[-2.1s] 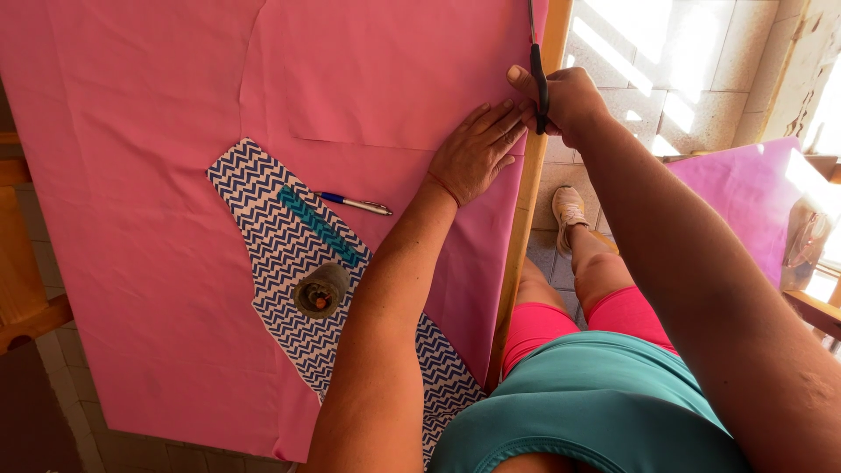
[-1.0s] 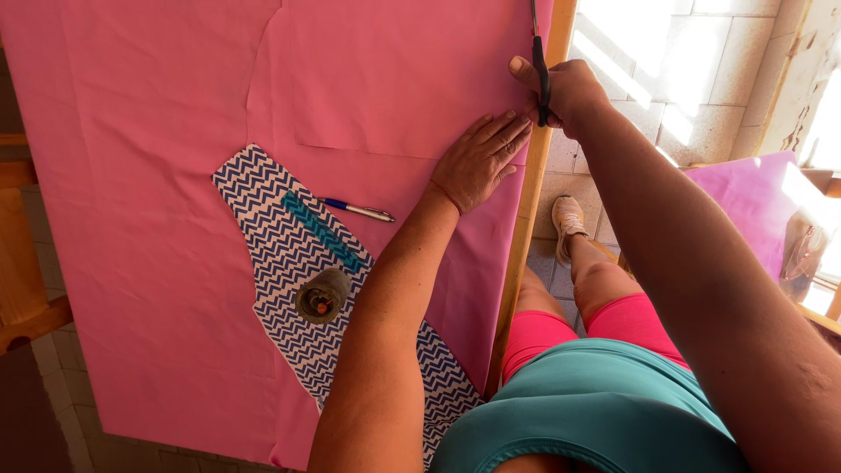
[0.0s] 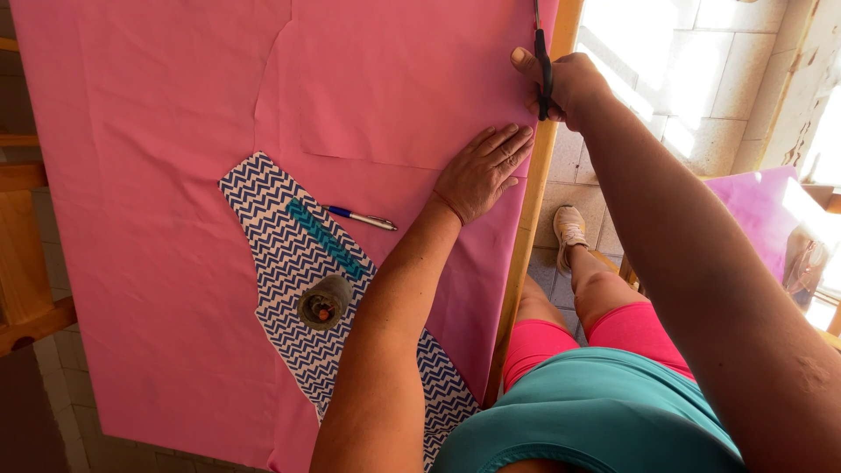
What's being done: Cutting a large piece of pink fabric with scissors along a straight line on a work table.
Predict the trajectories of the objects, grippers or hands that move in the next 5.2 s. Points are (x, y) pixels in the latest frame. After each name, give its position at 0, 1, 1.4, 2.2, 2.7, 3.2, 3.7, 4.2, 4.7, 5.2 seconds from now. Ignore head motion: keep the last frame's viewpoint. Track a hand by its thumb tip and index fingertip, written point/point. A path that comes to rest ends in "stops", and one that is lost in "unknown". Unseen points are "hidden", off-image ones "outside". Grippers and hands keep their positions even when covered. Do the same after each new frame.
black-handled scissors: (540, 45) (540, 24) (545, 15) (540, 24) (540, 20) (540, 21) (539, 6) outside outside outside
left hand: (522, 177)/(534, 137) (521, 176)/(533, 138) (525, 172)/(535, 136) (511, 173)/(536, 105) (516, 176)/(539, 109) stops
right hand: (510, 52)/(539, 100) (508, 30)/(539, 86) (513, 26)/(547, 78) (516, 43)/(533, 77) (513, 39)/(533, 73) (511, 40)/(533, 76) (510, 23)/(530, 64) (507, 1)/(528, 48) outside/(527, 37) outside/(526, 29)

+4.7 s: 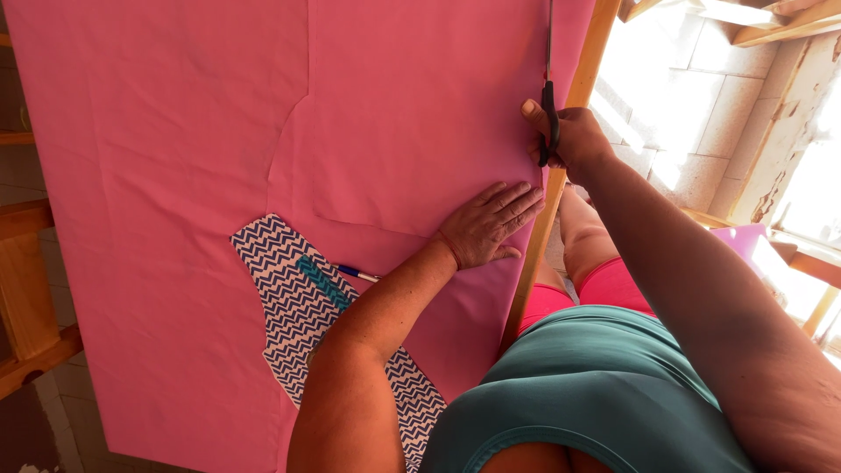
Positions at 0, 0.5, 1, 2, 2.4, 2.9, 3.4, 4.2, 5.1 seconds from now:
black-handled scissors: (548, 92) (548, 82) (547, 73) (550, 48) (550, 34) (550, 18) (553, 1) outside outside
right hand: (519, 100)/(535, 143) (518, 89)/(534, 134) (520, 81)/(537, 129) (523, 57)/(542, 105) (522, 42)/(543, 92) (521, 24)/(539, 78) (521, 8)/(541, 63) (521, 7)/(542, 59) outside/(543, 32)

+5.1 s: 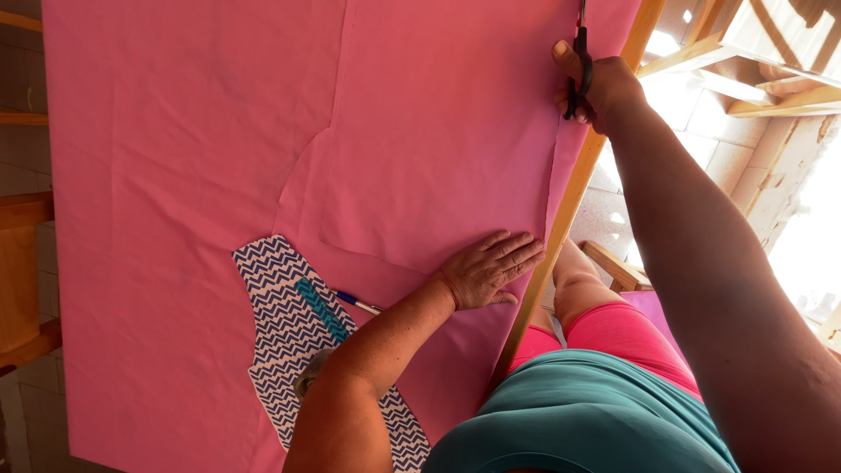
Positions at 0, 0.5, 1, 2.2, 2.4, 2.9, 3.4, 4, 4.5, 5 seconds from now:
black-handled scissors: (581, 42) (582, 32) (583, 27) (588, 10) (587, 9) outside outside outside outside outside
left hand: (518, 301)/(543, 252) (516, 300)/(543, 252) (517, 300)/(542, 253) (517, 300)/(542, 252) (517, 301)/(542, 252) (517, 301)/(542, 252) (518, 301)/(542, 252) (517, 300)/(542, 252) (518, 300)/(543, 251) (556, 235)/(564, 174)
right hand: (551, 43)/(564, 98) (552, 34)/(568, 91) (552, 29)/(567, 82) (557, 13)/(574, 71) (556, 13)/(575, 69) outside/(572, 58) outside/(569, 54) outside/(574, 48) outside/(577, 40) outside/(582, 35)

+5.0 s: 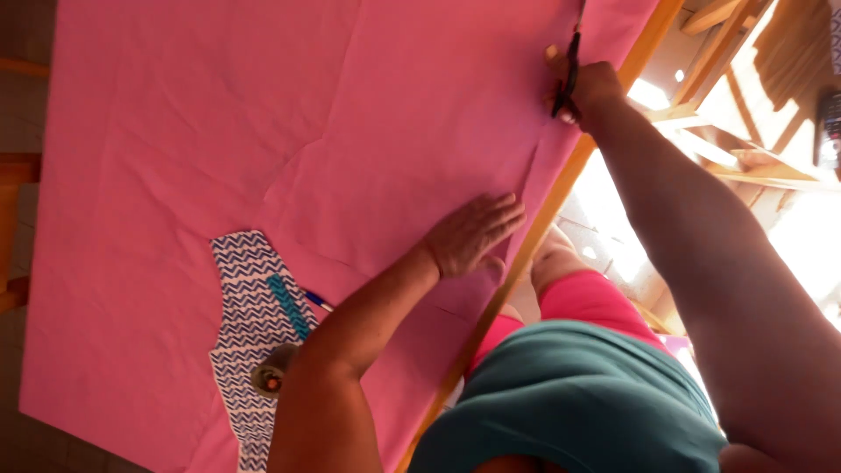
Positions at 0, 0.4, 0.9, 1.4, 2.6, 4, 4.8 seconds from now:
black-handled scissors: (574, 46) (571, 50) (581, 33) (582, 19) (585, 2) outside outside
left hand: (508, 271)/(523, 217) (527, 246)/(564, 188) (535, 241)/(567, 184) (530, 237)/(565, 181) stops
right hand: (544, 45)/(555, 97) (538, 62)/(550, 97) (552, 38)/(556, 82) (559, 21)/(556, 68) (560, 3)/(562, 51) outside/(566, 34) outside/(574, 6)

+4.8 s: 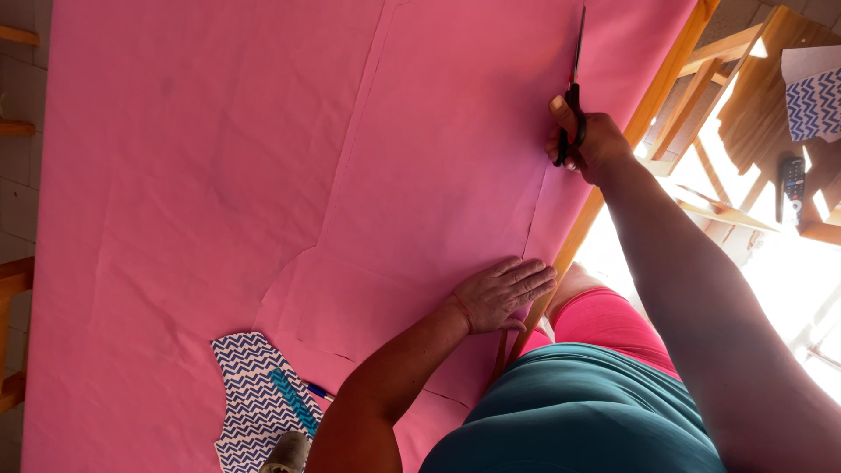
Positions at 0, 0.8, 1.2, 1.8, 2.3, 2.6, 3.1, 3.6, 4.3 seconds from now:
black-handled scissors: (573, 95) (576, 79) (579, 65) (582, 51) (581, 51) (583, 45) (584, 35) (583, 33) (587, 20)
left hand: (523, 331)/(555, 284) (525, 332)/(554, 285) (526, 331)/(553, 283) (525, 331)/(553, 282) (530, 335)/(556, 276) (529, 237)/(569, 174) (534, 207)/(580, 143) stops
right hand: (550, 95)/(556, 138) (552, 77)/(559, 125) (555, 64)/(560, 115) (556, 47)/(563, 104) (555, 52)/(564, 103) (560, 44)/(563, 98) (560, 35)/(564, 89) (558, 32)/(567, 85) (557, 22)/(571, 78)

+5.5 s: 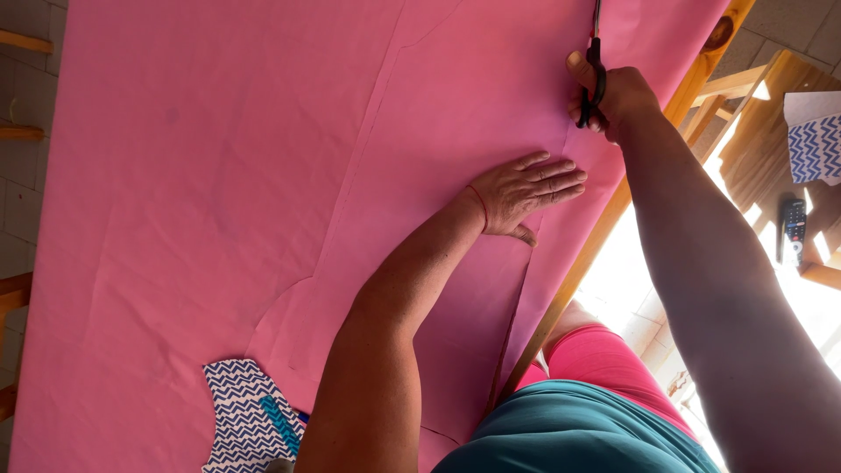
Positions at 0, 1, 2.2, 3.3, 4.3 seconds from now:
black-handled scissors: (594, 51) (594, 39) (600, 12) outside outside
right hand: (564, 52)/(579, 107) (563, 37)/(578, 96) (566, 11)/(585, 68) outside/(585, 39) outside/(589, 38)

